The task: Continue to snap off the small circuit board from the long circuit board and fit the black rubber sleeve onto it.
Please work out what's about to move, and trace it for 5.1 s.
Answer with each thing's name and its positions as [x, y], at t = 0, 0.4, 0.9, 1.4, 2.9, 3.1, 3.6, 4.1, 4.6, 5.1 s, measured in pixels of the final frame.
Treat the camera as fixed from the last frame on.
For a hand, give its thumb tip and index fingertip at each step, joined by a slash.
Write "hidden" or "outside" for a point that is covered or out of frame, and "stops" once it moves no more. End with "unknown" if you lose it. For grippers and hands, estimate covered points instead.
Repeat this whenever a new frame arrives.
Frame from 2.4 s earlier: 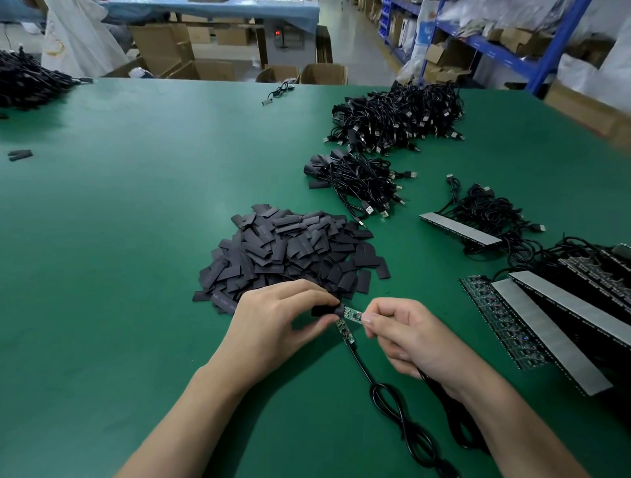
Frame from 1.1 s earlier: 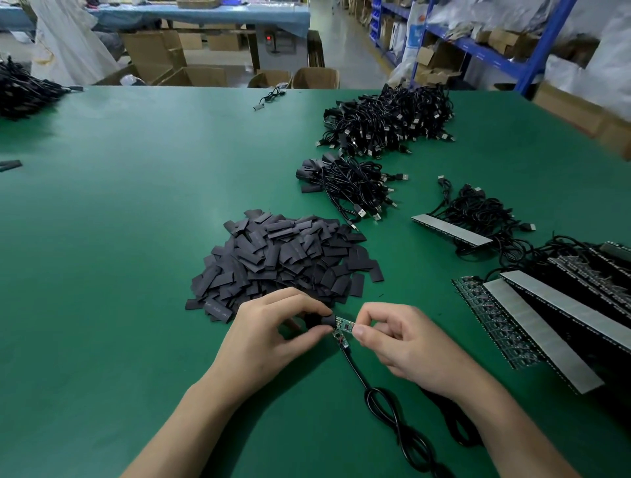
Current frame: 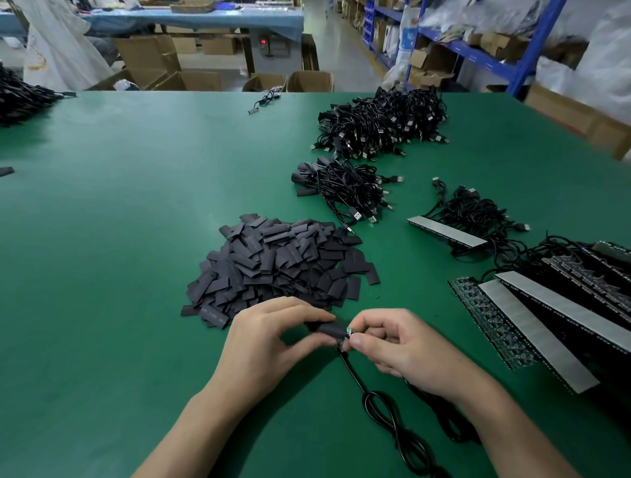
black USB cable with small circuit board: [442, 407] [444, 408] [438, 404] [431, 404] [409, 310] [411, 264] [348, 198] stops
black rubber sleeve: [331, 329] [332, 332] [332, 313] [332, 304] [333, 269] [359, 215] hidden hidden hidden hidden
black USB cable with small circuit board: [391, 422] [391, 422] [391, 422] [391, 422] [391, 422] [391, 422] [383, 411] [393, 402] [397, 403] [401, 393]
black rubber sleeve: hidden hidden hidden hidden hidden hidden hidden hidden [337, 289] [342, 311]
left hand: [337, 336]/[330, 316] [338, 336]/[333, 320] [327, 318]/[320, 286] [320, 305]/[316, 287] [320, 305]/[316, 267] [348, 340]/[336, 309] [330, 326]/[329, 323] [311, 305]/[324, 293] [343, 284]/[344, 271] [330, 304]/[337, 308]
right hand: [348, 336]/[345, 349] [349, 338]/[347, 354] [352, 328]/[350, 348] [351, 321]/[346, 339] [378, 302]/[379, 313] [392, 251]/[392, 256] [332, 177]/[332, 183] [346, 319]/[348, 333] [354, 313]/[357, 330] [365, 302]/[365, 320]

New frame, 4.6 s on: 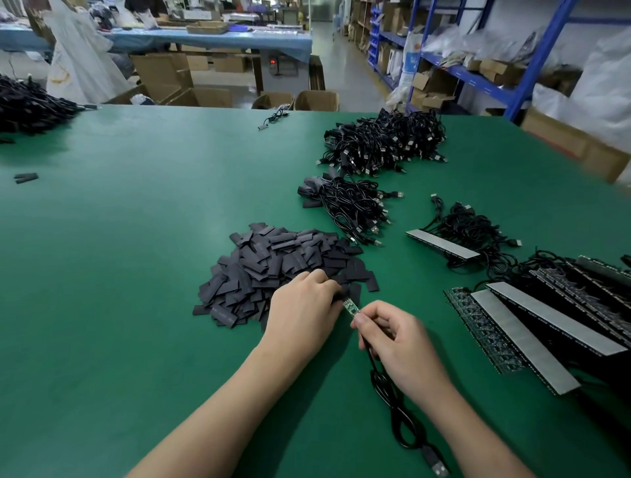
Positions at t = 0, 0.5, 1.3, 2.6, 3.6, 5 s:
black USB cable with small circuit board: [392, 399] [397, 388] [416, 398] [424, 408] [423, 409] [412, 392]
black rubber sleeve: [339, 294] [344, 313] [328, 315] [328, 331] [330, 332] [337, 331]
left hand: [345, 289]/[346, 277] [333, 307]/[339, 310] [330, 323]/[328, 311] [330, 338]/[330, 324] [335, 340]/[333, 326] [340, 332]/[336, 321]
right hand: [354, 315]/[357, 331] [364, 305]/[365, 322] [359, 315]/[356, 337] [353, 330]/[355, 347] [346, 336]/[353, 356] [354, 341]/[354, 350]

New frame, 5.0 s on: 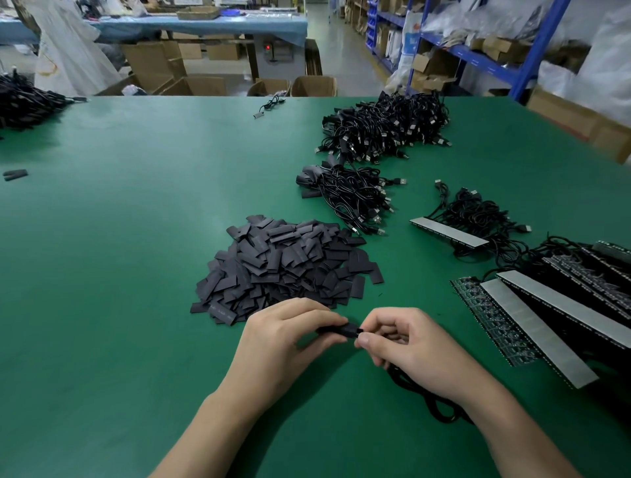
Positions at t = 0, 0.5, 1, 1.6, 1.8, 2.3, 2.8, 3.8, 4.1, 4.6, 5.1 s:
black USB cable with small circuit board: [422, 391] [407, 384] [400, 383] [398, 382] [398, 382] [394, 383] [387, 379] [344, 203] stops
black rubber sleeve: [340, 329] [343, 309] [343, 305] [344, 303] [342, 302] [342, 305] [324, 295] [301, 210] stops
long circuit board with black cables: [450, 233] [450, 233] [450, 233] [450, 233] [450, 233] [450, 233] [450, 233] [445, 233] [472, 200] [507, 115] [381, 310]
left hand: [344, 329]/[339, 317] [339, 315]/[331, 292] [337, 312]/[330, 290] [327, 306]/[331, 287] [329, 307]/[333, 283] [333, 309]/[335, 282] [309, 292]/[312, 281] [345, 318]/[340, 318] [338, 313]/[336, 319] [304, 283]/[319, 286] [303, 288]/[330, 312]
right hand: [359, 338]/[359, 347] [355, 324]/[355, 339] [354, 322]/[352, 334] [354, 321]/[354, 335] [354, 318]/[345, 331] [351, 321]/[344, 335] [345, 341]/[337, 339] [425, 246]/[445, 229] [486, 200]/[471, 199] [507, 110]/[488, 90] [379, 310]/[378, 310]

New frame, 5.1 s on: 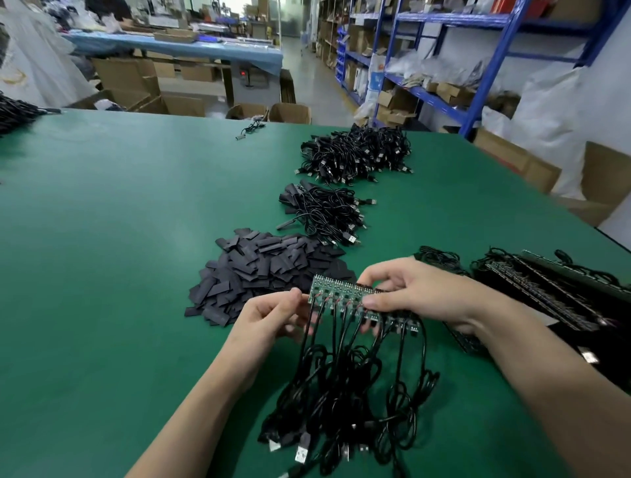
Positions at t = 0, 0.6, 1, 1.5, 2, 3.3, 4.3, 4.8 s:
long circuit board with black cables: [363, 303] [349, 358] [347, 351] [343, 346] [340, 346] [351, 356] stops
black USB cable with small circuit board: hidden hidden hidden hidden [300, 390] [428, 285] [369, 307] [371, 312]
black rubber sleeve: hidden hidden hidden hidden hidden [320, 293] [328, 319] [306, 301]
left hand: [299, 285]/[320, 308] [320, 325]/[308, 344] [317, 325]/[312, 323] [320, 320]/[315, 340] [317, 303]/[316, 317] [313, 293]/[320, 287] [328, 326]/[323, 322] [309, 309]/[308, 297]
right hand: [361, 304]/[360, 304] [346, 359]/[341, 353] [312, 338]/[316, 340] [319, 333]/[321, 336] [311, 323]/[317, 330] [407, 259]/[396, 267] [336, 310]/[336, 313] [342, 304]/[344, 327]

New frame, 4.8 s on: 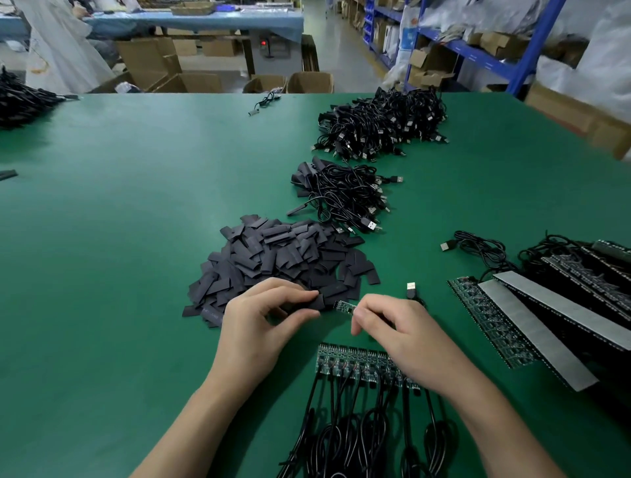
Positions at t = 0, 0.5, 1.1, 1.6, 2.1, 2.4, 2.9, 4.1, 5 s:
black USB cable with small circuit board: [389, 319] [389, 324] [384, 330] [388, 325] [385, 328] [388, 319] [382, 319] [336, 188] hidden
black rubber sleeve: [312, 303] [319, 311] [325, 320] [327, 316] [332, 321] [335, 302] [335, 299] hidden hidden
left hand: [316, 313]/[315, 298] [325, 318]/[324, 306] [329, 324]/[331, 311] [328, 320]/[330, 306] [334, 320]/[335, 309] [319, 304]/[315, 287] [320, 301]/[321, 284] [334, 373]/[323, 342] [322, 337]/[326, 336]
right hand: [354, 308]/[355, 335] [350, 314]/[354, 345] [344, 323]/[350, 352] [350, 319]/[353, 332] [347, 322]/[346, 337] [352, 311]/[347, 330] [346, 312]/[339, 327] [320, 228]/[318, 233] [325, 340]/[324, 345]

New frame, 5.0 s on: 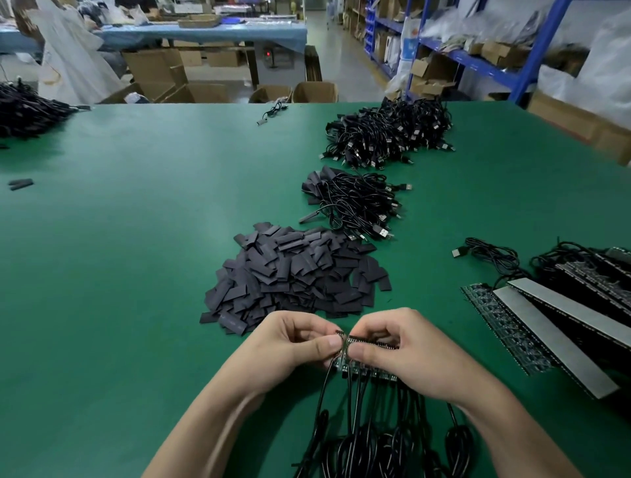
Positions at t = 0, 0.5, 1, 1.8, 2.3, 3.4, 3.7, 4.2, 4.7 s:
black USB cable with small circuit board: [317, 429] [330, 405] [462, 355] [409, 319] [406, 328] [403, 335] [414, 336] [409, 345] [407, 353]
black rubber sleeve: hidden hidden [346, 296] [351, 314] [344, 313] [346, 327] [345, 323] [356, 332] [356, 307]
left hand: [343, 343]/[346, 343] [338, 297]/[349, 296] [357, 288]/[353, 278] [359, 323]/[355, 303] [349, 320]/[349, 306] [356, 334]/[355, 317] [353, 331]/[352, 314] [359, 331]/[358, 318] [345, 312]/[339, 295]
right hand: [345, 347]/[344, 352] [349, 320]/[337, 335] [388, 287]/[391, 313] [370, 302]/[372, 321] [370, 317]/[375, 336] [363, 329]/[365, 340] [377, 328]/[380, 341] [368, 333]/[364, 344] [369, 315]/[362, 328]

